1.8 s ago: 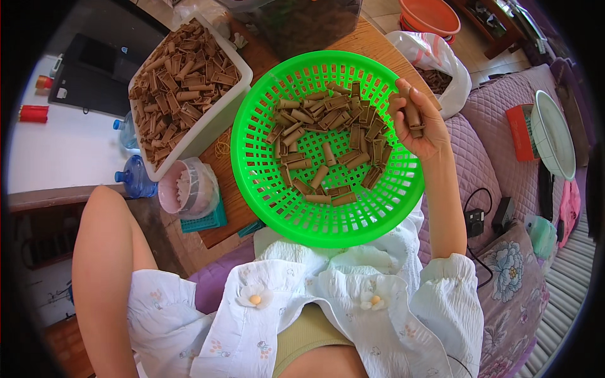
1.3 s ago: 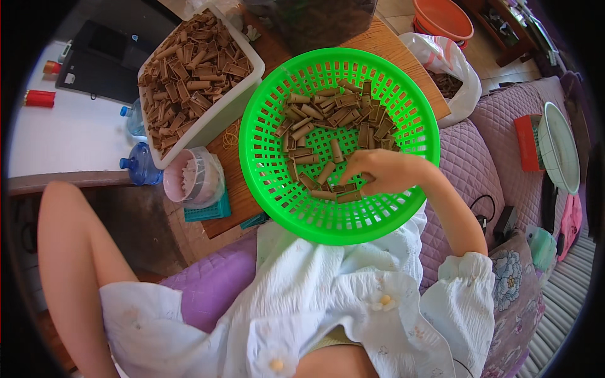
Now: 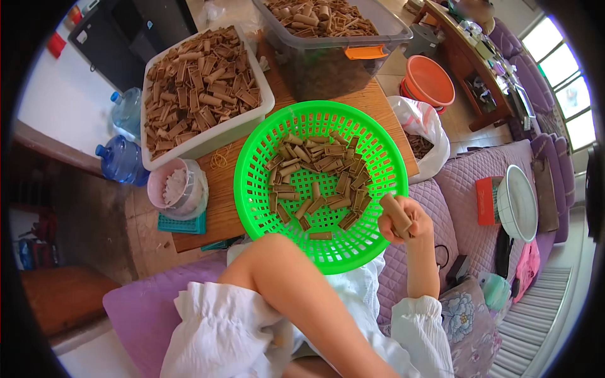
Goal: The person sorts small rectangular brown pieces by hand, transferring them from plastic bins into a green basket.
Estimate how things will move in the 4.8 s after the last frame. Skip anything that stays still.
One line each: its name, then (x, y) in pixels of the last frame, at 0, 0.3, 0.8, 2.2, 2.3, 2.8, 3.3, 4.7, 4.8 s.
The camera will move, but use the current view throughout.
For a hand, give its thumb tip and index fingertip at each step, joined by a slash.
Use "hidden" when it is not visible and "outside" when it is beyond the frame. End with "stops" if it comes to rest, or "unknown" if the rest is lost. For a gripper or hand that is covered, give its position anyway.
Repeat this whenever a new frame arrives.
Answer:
bunch of small brown pieces: (396, 215) (409, 219) hidden (418, 185) (412, 181) (377, 163) hidden (338, 177) (331, 187)
bunch of small brown pieces: hidden hidden hidden hidden hidden hidden (277, 98) (299, 104) (300, 105)
left hand: outside outside outside (344, 223)/(344, 217) (345, 221)/(346, 215) (333, 129)/(323, 131) (291, 85)/(290, 86) (314, 91)/(312, 96) (320, 90)/(318, 95)
right hand: (420, 227)/(396, 224) (415, 220)/(405, 212) (349, 225)/(339, 207) (421, 179)/(418, 160) (414, 177)/(412, 159) (361, 169)/(358, 149) (331, 191)/(309, 177) (336, 193)/(331, 176) (333, 200)/(330, 183)

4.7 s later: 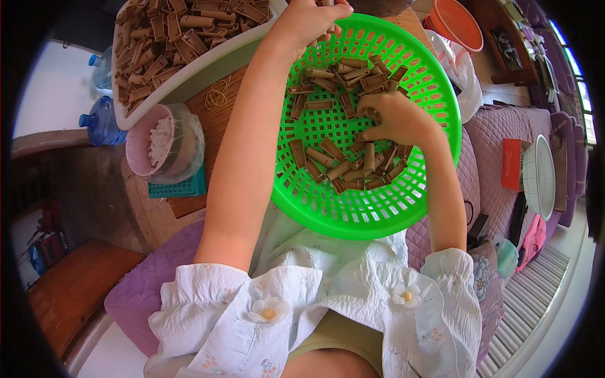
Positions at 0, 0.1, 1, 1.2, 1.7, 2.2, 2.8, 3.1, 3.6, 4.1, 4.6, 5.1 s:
bunch of small brown pieces: (372, 115) (362, 126) (368, 96) (388, 84) (405, 81) (384, 91) (373, 101) (396, 94) (402, 90) (399, 90) (397, 84) (412, 76)
bunch of small brown pieces: (326, 19) (329, 20) (342, 29) (311, 94) (323, 79) (335, 66) (312, 80) (302, 87) (314, 82) (325, 77) (336, 72) (342, 84)
left hand: (349, 3)/(345, 9) (359, 2)/(355, 8) (368, 31)/(361, 31) (322, 98)/(318, 94) (310, 104)/(322, 89) (335, 86)/(340, 77) (301, 105)/(307, 97) (314, 98)/(322, 89) (327, 105)/(320, 93) (327, 108)/(328, 86) (337, 102)/(337, 89) (343, 111)/(366, 80)
right hand: (371, 135)/(363, 113) (365, 143)/(360, 121) (357, 111)/(358, 97) (378, 82)/(369, 60) (401, 70)/(389, 47) (375, 103)/(356, 78) (376, 113)/(359, 98) (392, 111)/(372, 91) (395, 102)/(377, 82) (392, 105)/(375, 83) (390, 99)/(374, 79) (404, 79)/(390, 58)

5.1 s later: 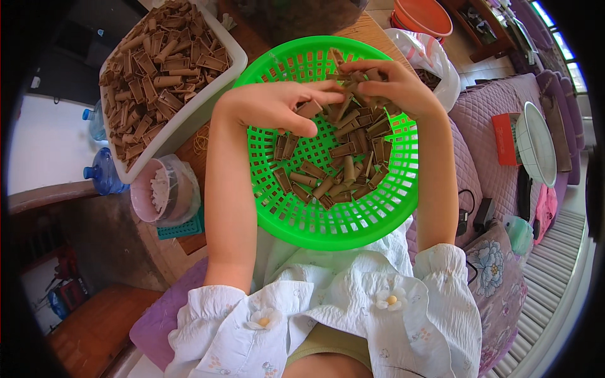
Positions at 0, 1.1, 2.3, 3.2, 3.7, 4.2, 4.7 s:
bunch of small brown pieces: (372, 85) (409, 52) hidden hidden hidden hidden hidden
bunch of small brown pieces: (307, 110) (271, 42) hidden hidden hidden hidden hidden
left hand: (310, 136)/(331, 100) (257, 20)/(284, 11) outside (295, 111)/(294, 101) (309, 101)/(311, 76) (320, 102)/(322, 90) (320, 93)/(327, 84)
right hand: (364, 91)/(348, 73) (429, 36)/(404, 25) (389, 76)/(378, 70) (349, 112)/(352, 117) (351, 105)/(339, 96) (347, 72)/(350, 66) (361, 115)/(361, 107)

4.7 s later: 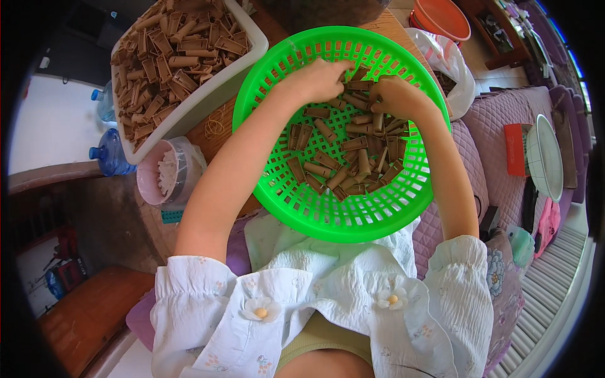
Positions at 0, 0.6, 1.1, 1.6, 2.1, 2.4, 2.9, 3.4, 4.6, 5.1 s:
bunch of small brown pieces: (379, 70) (380, 72) (386, 69) (382, 75) (373, 79) (368, 82) (364, 115) hidden (354, 109) (374, 97)
bunch of small brown pieces: (335, 79) (332, 73) (333, 72) (334, 70) (335, 68) (335, 56) (339, 51) (337, 49) (338, 62) (340, 67)
left hand: (337, 86)/(344, 77) (340, 84)/(324, 79) (292, 137)/(284, 123) (322, 103)/(319, 94) (337, 76)/(336, 72) (347, 65)/(337, 60) (353, 58)/(348, 44) (355, 62)/(348, 50) (350, 77)/(334, 71) (347, 80)/(333, 74)
right hand: (377, 111)/(376, 104) (369, 71)/(367, 70) (374, 74)/(373, 65) (368, 83)/(367, 79) (358, 184)/(344, 186) (357, 91)/(346, 84) (367, 131)/(355, 117) (367, 132)/(364, 124) (345, 129)/(344, 108) (368, 69)/(360, 72)

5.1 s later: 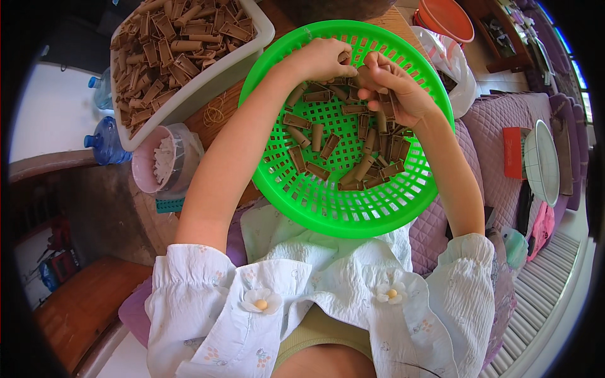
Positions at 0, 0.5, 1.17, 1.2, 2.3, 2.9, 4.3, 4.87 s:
bunch of small brown pieces: (378, 90) (355, 143) (384, 94) (385, 93) outside hidden hidden hidden
bunch of small brown pieces: (344, 59) (300, 99) (307, 129) (308, 128) outside hidden hidden hidden
left hand: (351, 72)/(336, 66) (323, 113)/(330, 106) (317, 147)/(324, 141) (318, 146)/(325, 140) outside outside outside outside
right hand: (375, 62)/(366, 64) (359, 159)/(328, 141) (379, 114)/(358, 97) (380, 111)/(359, 93) outside outside outside outside

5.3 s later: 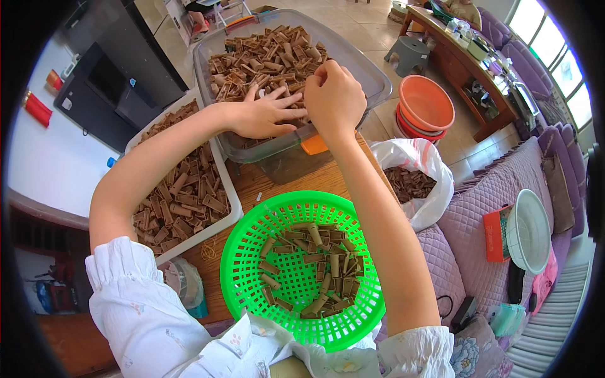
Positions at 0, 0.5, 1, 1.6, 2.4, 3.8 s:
left hand: (295, 132)/(305, 108) (234, 61)/(232, 38) (309, 64)/(310, 59) (314, 75)/(309, 53) (313, 242)/(320, 211) (303, 220)/(304, 209)
right hand: (318, 77)/(321, 79) (312, 75)/(316, 78) (348, 64)/(343, 66) (342, 68)/(339, 71) (340, 194)/(335, 192) (333, 242)/(327, 227)

